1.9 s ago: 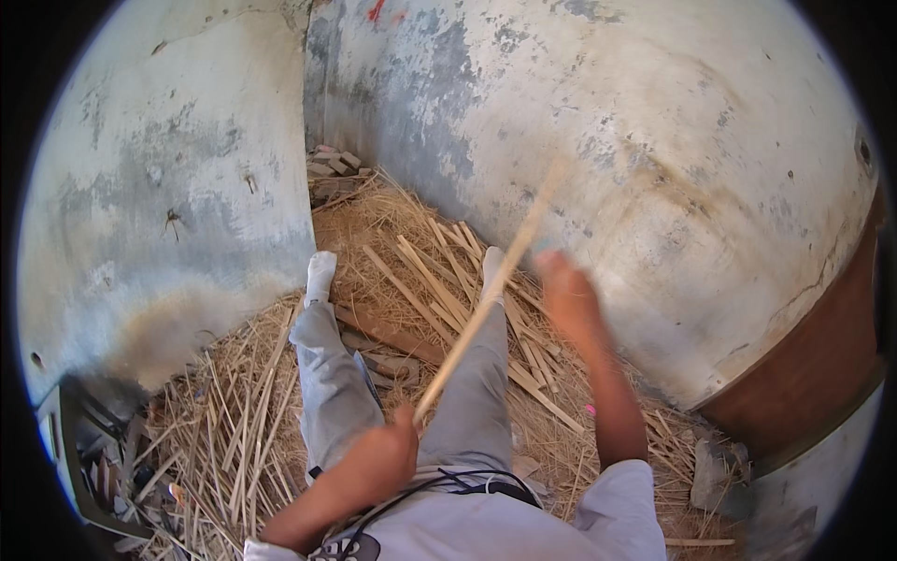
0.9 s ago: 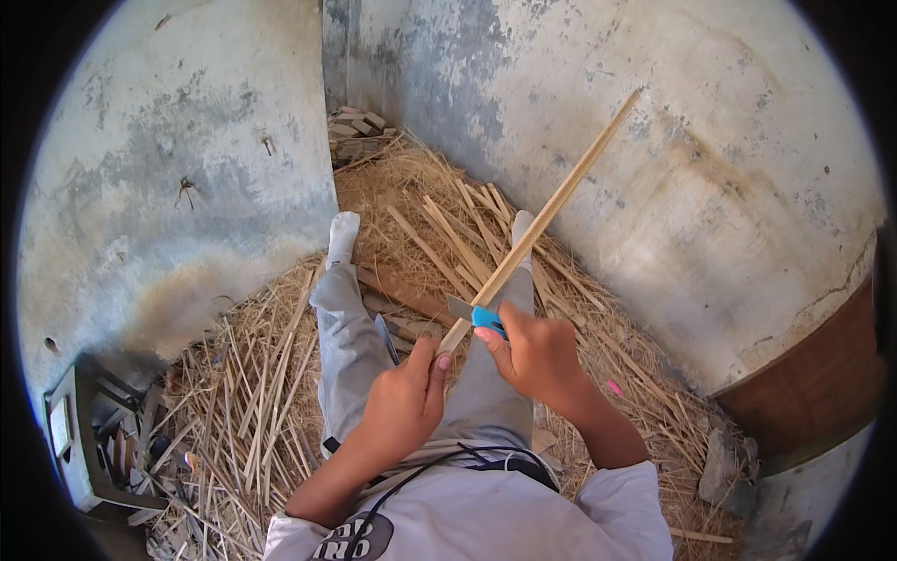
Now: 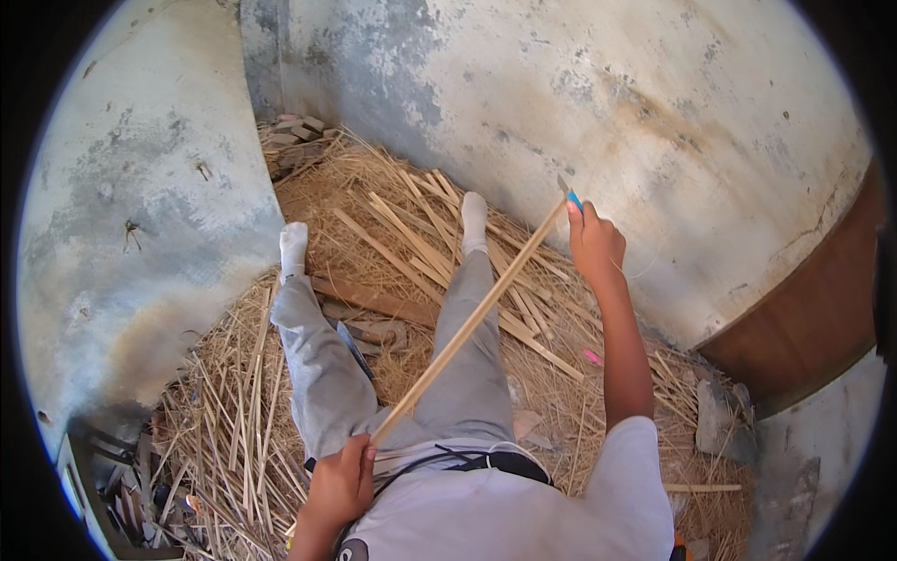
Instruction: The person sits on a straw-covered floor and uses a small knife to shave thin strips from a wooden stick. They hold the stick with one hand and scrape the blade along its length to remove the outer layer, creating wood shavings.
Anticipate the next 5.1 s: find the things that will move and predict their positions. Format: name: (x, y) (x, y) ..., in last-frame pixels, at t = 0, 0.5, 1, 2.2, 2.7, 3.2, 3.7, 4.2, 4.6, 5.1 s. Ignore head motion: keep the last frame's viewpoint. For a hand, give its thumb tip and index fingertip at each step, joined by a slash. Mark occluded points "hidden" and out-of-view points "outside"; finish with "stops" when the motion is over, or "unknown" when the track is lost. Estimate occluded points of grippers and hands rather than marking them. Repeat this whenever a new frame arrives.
long flat wooden stick: (474, 321) (391, 264) (452, 255) (399, 289) (462, 303) (463, 303) (460, 312) (471, 329) (477, 305) (488, 303)
blue utility knife: (573, 201) (497, 286) (444, 329) (582, 230) (536, 264) (540, 254) (494, 301) (535, 275) (522, 268) (509, 307)
left hand: (369, 456)/(366, 451) (330, 417)/(334, 430) (365, 416)/(370, 431) (328, 429)/(346, 448) (353, 443)/(366, 469) (353, 442)/(372, 474) (363, 448)/(349, 458) (366, 458)/(350, 464) (380, 453)/(367, 458) (386, 442)/(370, 452)
right hand: (573, 206)/(584, 216) (491, 297)/(499, 293) (438, 345)/(467, 326) (583, 229)/(562, 255) (491, 268)/(488, 274) (493, 260)/(494, 272) (498, 312)/(519, 312) (535, 287)/(548, 291) (547, 265)/(562, 265) (509, 317)/(525, 315)

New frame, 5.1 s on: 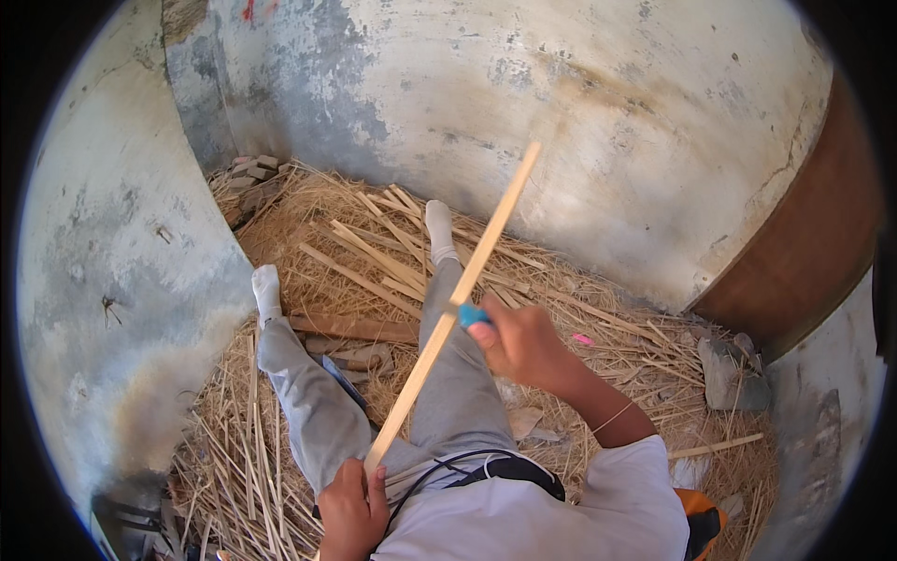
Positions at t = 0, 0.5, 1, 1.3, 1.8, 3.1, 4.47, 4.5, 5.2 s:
long flat wooden stick: (451, 314) (441, 323) (446, 308) (437, 312) (455, 315) (459, 271) (492, 293) (498, 285) (449, 257)
blue utility knife: (471, 316) (472, 283) (461, 329) (451, 324) hidden (498, 247) (512, 329) (507, 333) (492, 235)
left hand: (379, 471)/(366, 483) (400, 474)/(394, 488) (396, 459)/(400, 479) (405, 459)/(408, 480) (401, 477)/(399, 493) (389, 465)/(400, 483) (414, 457)/(409, 480) (417, 459)/(410, 478) (398, 436)/(397, 456)
right hand: (472, 327)/(490, 320) (474, 294)/(494, 295) (460, 342)/(482, 334) (451, 335)/(474, 322) (597, 152)/(585, 171) (496, 242)/(521, 237) (519, 339)/(537, 331) (509, 348)/(529, 337) (484, 241)/(511, 228)

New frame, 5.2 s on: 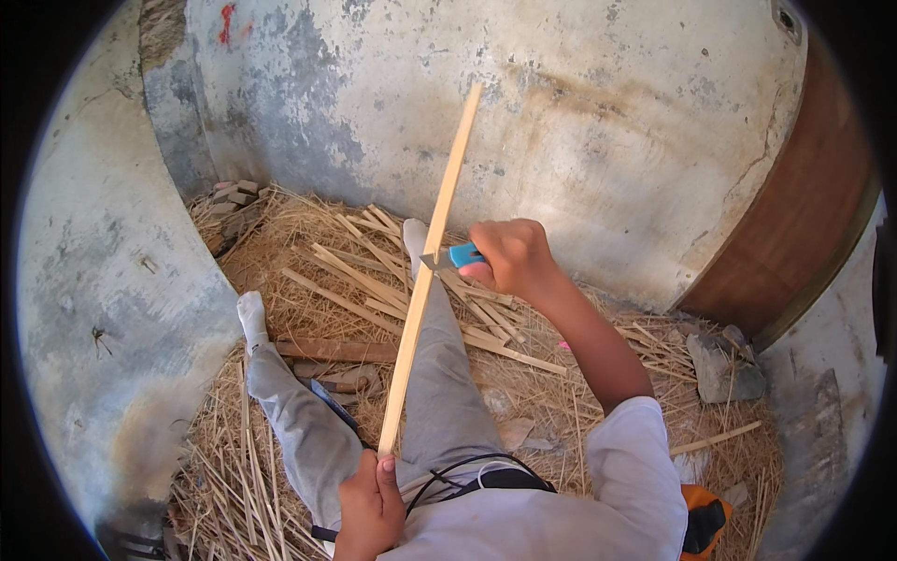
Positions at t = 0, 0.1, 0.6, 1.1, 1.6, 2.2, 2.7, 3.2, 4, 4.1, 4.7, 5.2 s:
long flat wooden stick: (423, 279) (413, 286) (368, 307) (306, 218) (248, 292) (253, 508) (343, 465) (360, 410) (351, 368) (353, 376) (344, 364) (361, 358)
blue utility knife: (464, 255) (466, 256) (474, 257) (335, 246) (298, 342) (315, 409) (354, 409) (393, 410) (382, 432) (381, 434) (370, 416) (388, 295)
left hand: (386, 457)/(387, 477) (385, 463)/(386, 481) (339, 461)/(342, 474) (312, 376)/(287, 358) (347, 535)/(344, 530) (302, 537)/(320, 529) (345, 523)/(369, 501) (371, 479)/(374, 491) (365, 487)/(370, 484) (366, 488)/(372, 485) (363, 494)/(374, 505) (372, 496)/(372, 506)
right hand: (456, 262)/(483, 246) (495, 181)/(504, 187) (448, 268)/(441, 278) (290, 258)/(281, 278) (286, 357)/(299, 355) (324, 397)/(311, 392) (360, 384)/(326, 382) (390, 397)/(359, 370) (385, 444)/(393, 424) (384, 446)/(395, 426) (374, 429)/(390, 406) (385, 304)/(402, 287)

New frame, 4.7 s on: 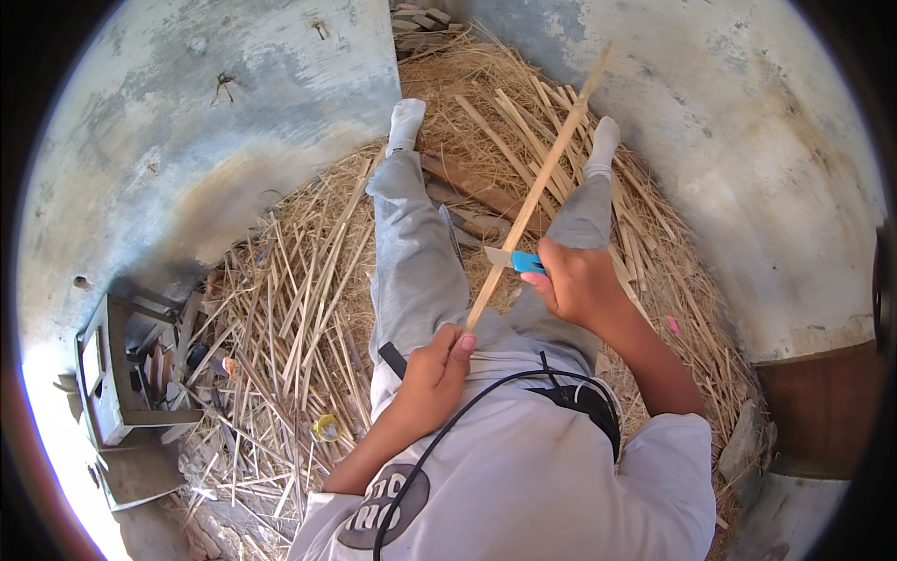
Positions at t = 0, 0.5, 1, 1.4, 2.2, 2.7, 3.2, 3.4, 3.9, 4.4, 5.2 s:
long flat wooden stick: (534, 196) (551, 201) (529, 205) (543, 204) (543, 224) (563, 221) (551, 219) (556, 214) (553, 227) (574, 235) (574, 240)
blue utility knife: (524, 262) (595, 162) (562, 178) (576, 176) (578, 190) (595, 223) (549, 247) (571, 214) (595, 205) (711, 166) (648, 186)
left hand: (470, 338)/(467, 356) (476, 345)/(465, 355) (460, 339)/(455, 353) (464, 344)/(460, 357) (466, 348)/(465, 366) (468, 347)/(468, 369) (475, 353)/(472, 361) (480, 349)/(476, 357) (475, 354)/(474, 362) (473, 363)/(474, 372) (470, 346)/(475, 368)
right hand: (522, 277)/(549, 264) (590, 169)/(610, 164) (556, 187)/(567, 191) (576, 186)/(570, 209) (575, 202)/(581, 202) (591, 232)/(596, 238) (551, 260)/(573, 257) (572, 222)/(591, 219) (582, 193)/(580, 216) (705, 169)/(705, 186) (627, 173)/(610, 187)

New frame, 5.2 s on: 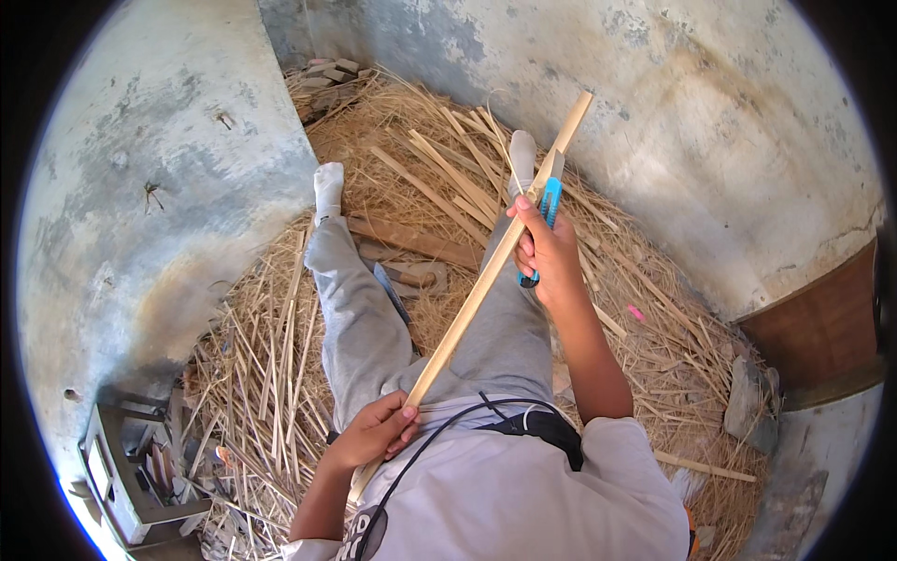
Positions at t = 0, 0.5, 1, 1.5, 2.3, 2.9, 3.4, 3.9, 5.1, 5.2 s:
long flat wooden stick: (484, 283) (485, 272) (507, 265) (464, 270) (426, 359) (415, 361) (431, 357) (446, 352) (449, 369) (449, 368)
blue utility knife: (549, 205) (560, 220) (571, 226) (649, 200) (523, 277) (480, 307) (458, 344) (506, 321) (510, 345) (509, 345)
left hand: (412, 404)/(424, 421) (389, 400)/(383, 396) (405, 398)/(401, 399) (403, 395)/(399, 396) (379, 426)/(362, 423) (403, 414)/(378, 406) (427, 361)/(421, 380) (439, 362)/(430, 378) (452, 365)/(440, 386) (452, 364)/(440, 386)
right hand: (523, 200)/(512, 217) (527, 210)/(531, 206) (556, 204)/(563, 193) (614, 187)/(609, 178) (493, 283)/(484, 269) (451, 318)/(454, 328) (456, 356)/(470, 345) (503, 328)/(514, 328) (512, 349)/(530, 364) (510, 351)/(530, 365)

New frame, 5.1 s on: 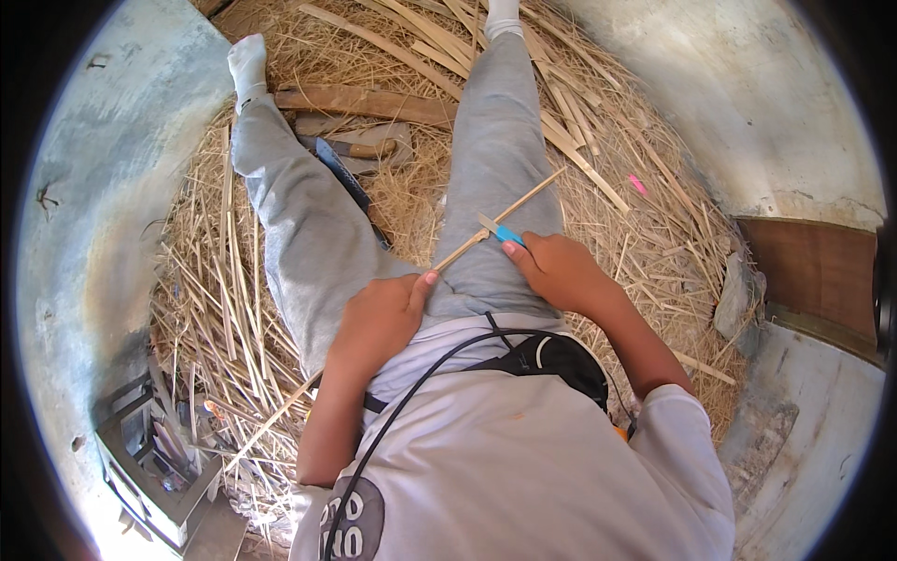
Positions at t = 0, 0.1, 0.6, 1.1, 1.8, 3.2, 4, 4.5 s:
long flat wooden stick: (428, 278) (428, 277) (417, 296) (337, 389) (432, 281) (349, 401) (348, 331) (450, 283)
blue utility knife: (506, 236) (504, 237) (506, 227) (519, 223) (508, 234) (485, 252) (557, 206) (517, 246)
left hand: (432, 276)/(419, 299) (432, 275)/(419, 299) (418, 302)/(402, 314) (323, 411)/(325, 408) (436, 278)/(424, 291) (339, 426)/(321, 441) (322, 361)/(333, 376) (447, 286)/(432, 298)
right hand: (510, 245)/(531, 259) (508, 248)/(531, 260) (505, 239)/(523, 256) (518, 235)/(526, 250) (512, 246)/(530, 262) (483, 269)/(507, 268) (556, 219)/(553, 239) (520, 257)/(537, 272)

